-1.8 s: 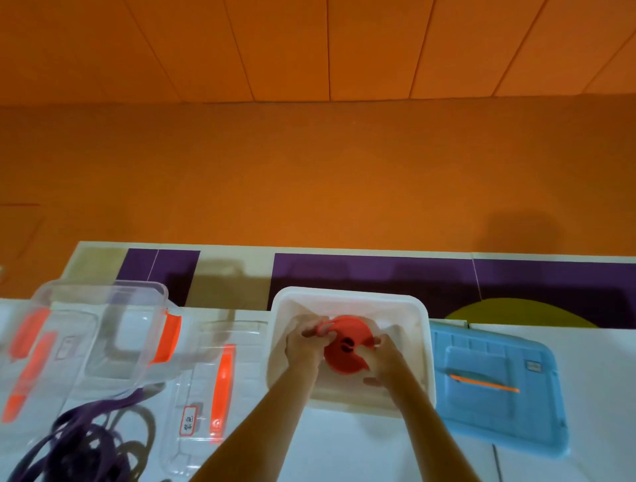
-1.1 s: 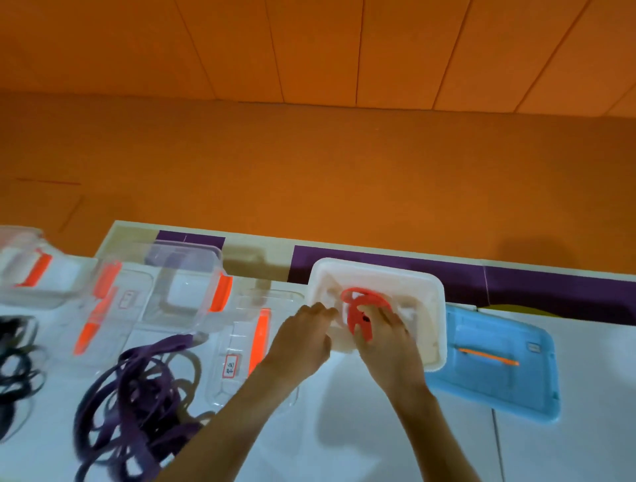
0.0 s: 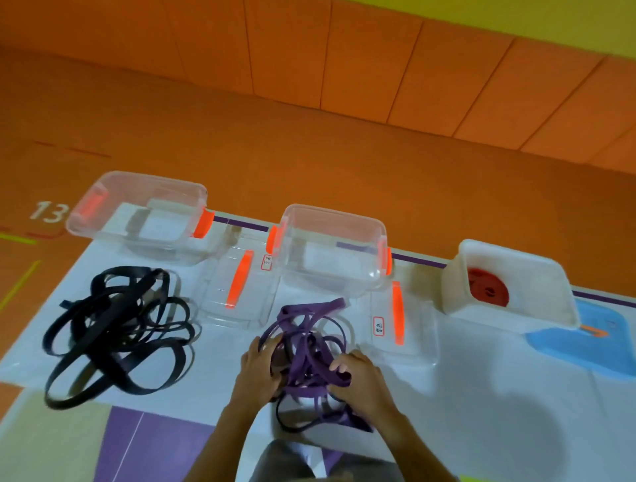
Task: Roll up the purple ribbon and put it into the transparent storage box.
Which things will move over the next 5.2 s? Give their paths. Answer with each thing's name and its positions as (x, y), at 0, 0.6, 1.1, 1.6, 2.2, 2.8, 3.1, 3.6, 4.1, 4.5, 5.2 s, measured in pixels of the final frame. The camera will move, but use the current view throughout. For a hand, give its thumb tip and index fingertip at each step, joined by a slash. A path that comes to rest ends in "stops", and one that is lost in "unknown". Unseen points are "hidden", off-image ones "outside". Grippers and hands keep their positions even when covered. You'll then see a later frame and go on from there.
purple ribbon: (308, 358) (323, 363) (329, 363) (328, 360) (305, 346) (275, 325) (265, 327) (294, 329) (292, 341) (279, 356) (279, 326)
left hand: (280, 371)/(278, 334) (340, 321)/(348, 322) (342, 382)/(324, 339) (317, 371)/(313, 338) (306, 340)/(274, 315) (249, 291)/(254, 288) (236, 301)/(241, 294) (217, 299)/(222, 290) (209, 289)/(210, 290) (209, 297)/(209, 295) (214, 277)/(215, 268)
right hand: (326, 388)/(330, 367) (376, 356)/(367, 359) (382, 356)/(389, 367) (404, 317)/(394, 314) (320, 306)/(313, 295) (310, 320)/(312, 311) (295, 395)/(303, 347) (355, 348)/(348, 329) (358, 361)/(364, 332) (348, 388)/(351, 351) (327, 358)/(320, 339)

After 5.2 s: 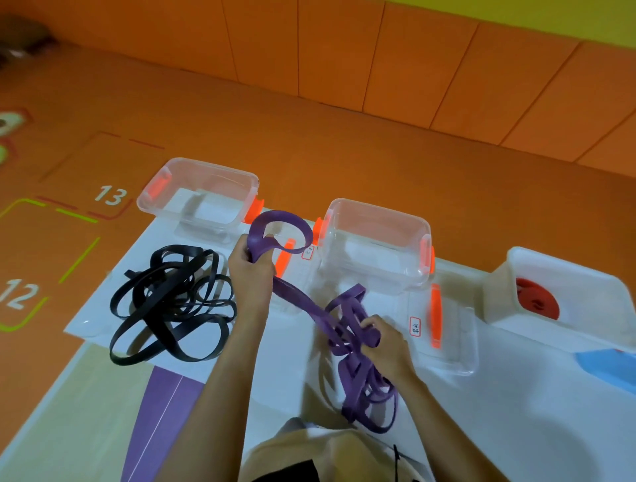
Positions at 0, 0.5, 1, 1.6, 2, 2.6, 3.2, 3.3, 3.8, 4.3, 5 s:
purple ribbon: (318, 313) (316, 312) (337, 297) (345, 307) (360, 319) (366, 317) (363, 329) (367, 326) (406, 300) (455, 284) (443, 314)
left hand: (269, 255)/(270, 247) (265, 241)/(267, 234) (321, 270)/(311, 270) (313, 310)/(307, 299) (336, 326)/(349, 306) (379, 308)/(374, 296) (381, 314)/(376, 306) (383, 313)/(375, 305) (406, 306)/(410, 289) (445, 294)/(445, 280) (428, 310)/(441, 296)
right hand: (364, 348)/(358, 329) (390, 335)/(397, 323) (362, 288)/(367, 272) (402, 274)/(393, 269) (385, 284)/(384, 284) (380, 281)/(384, 285) (375, 302)/(370, 314) (375, 315)/(373, 311) (415, 299)/(406, 294) (464, 290)/(456, 280) (445, 313)/(443, 306)

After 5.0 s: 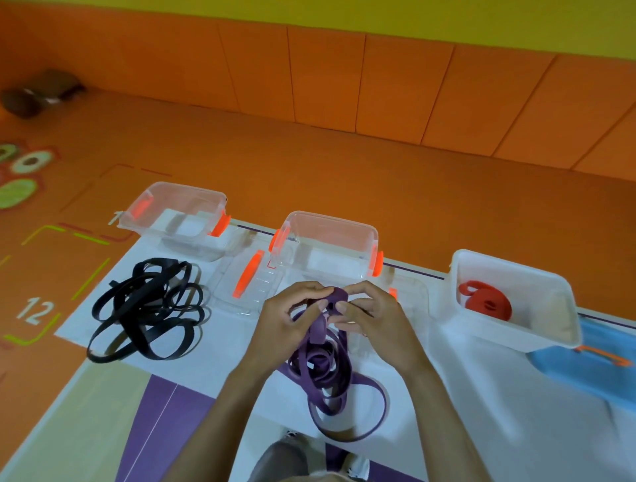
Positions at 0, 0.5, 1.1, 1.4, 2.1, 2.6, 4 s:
purple ribbon: (335, 301) (301, 276) (284, 271) (280, 264) (272, 265) (269, 254) (275, 248)
left hand: (321, 298)/(331, 285) (294, 282)/(290, 269) (278, 274)/(286, 257) (274, 267)/(272, 254) (269, 271)/(269, 251) (270, 260)/(272, 241) (273, 253)/(278, 237)
right hand: (336, 300)/(339, 295) (306, 285)/(305, 279) (289, 276)/(292, 264) (283, 276)/(286, 267) (273, 269)/(280, 260) (272, 257)/(278, 243) (276, 254)/(287, 244)

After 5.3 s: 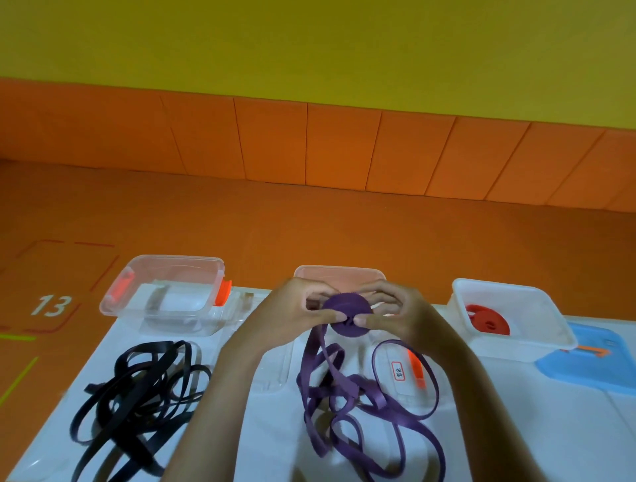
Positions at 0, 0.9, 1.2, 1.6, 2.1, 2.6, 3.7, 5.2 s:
purple ribbon: (348, 313) (360, 271) (354, 309) (347, 303) (359, 294) (364, 287) (363, 299) (367, 297)
left hand: (346, 312)/(349, 303) (346, 275)/(344, 248) (347, 312)/(350, 294) (347, 314)/(346, 293) (354, 297)/(352, 274) (345, 301)/(348, 284) (355, 301)/(358, 279) (361, 297)/(366, 271)
right hand: (355, 320)/(353, 298) (372, 279)/(374, 271) (358, 308)/(357, 290) (357, 313)/(356, 289) (364, 298)/(365, 286) (368, 295)/(373, 277) (367, 309)/(368, 286) (375, 304)/(377, 287)

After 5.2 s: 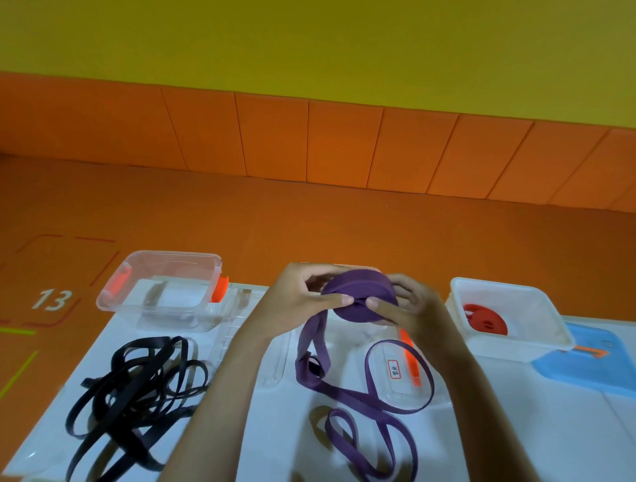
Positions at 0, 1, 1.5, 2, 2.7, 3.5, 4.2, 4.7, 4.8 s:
purple ribbon: (360, 295) (358, 295) (358, 306) (358, 307) (367, 317) (377, 319) (384, 315) (370, 323) (366, 324)
left hand: (354, 295)/(360, 269) (351, 296)/(348, 281) (353, 310)/(353, 291) (350, 290)/(355, 277) (355, 336)/(347, 286) (339, 348)/(315, 346) (295, 325)/(287, 316) (358, 335)/(344, 279) (361, 330)/(358, 306)
right hand: (368, 303)/(371, 285) (375, 289)/(372, 285) (363, 313)/(366, 290) (369, 307)/(369, 294) (371, 302)/(368, 293) (382, 299)/(380, 291) (392, 298)/(388, 288) (369, 312)/(366, 298) (364, 315)/(362, 302)

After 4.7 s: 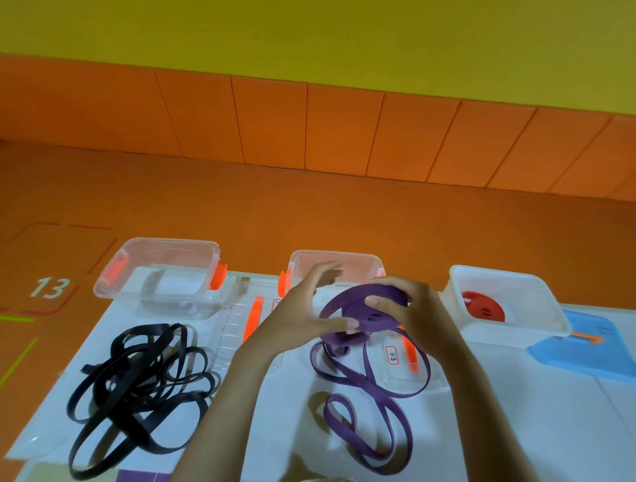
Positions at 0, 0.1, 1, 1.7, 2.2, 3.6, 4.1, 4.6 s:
purple ribbon: (371, 310) (366, 311) (364, 303) (364, 310) (365, 298) (346, 297) (341, 280) (334, 298)
left hand: (358, 321)/(345, 266) (362, 317)/(358, 293) (347, 289)/(341, 274) (341, 298)/(340, 281) (339, 299)/(336, 293) (323, 290)/(315, 280) (325, 270)/(318, 270) (321, 286)/(317, 288)
right hand: (369, 299)/(367, 285) (365, 302)/(362, 289) (380, 301)/(389, 275) (377, 310)/(383, 274) (369, 302)/(387, 273) (361, 304)/(374, 297) (355, 285)/(360, 276) (347, 304)/(356, 296)

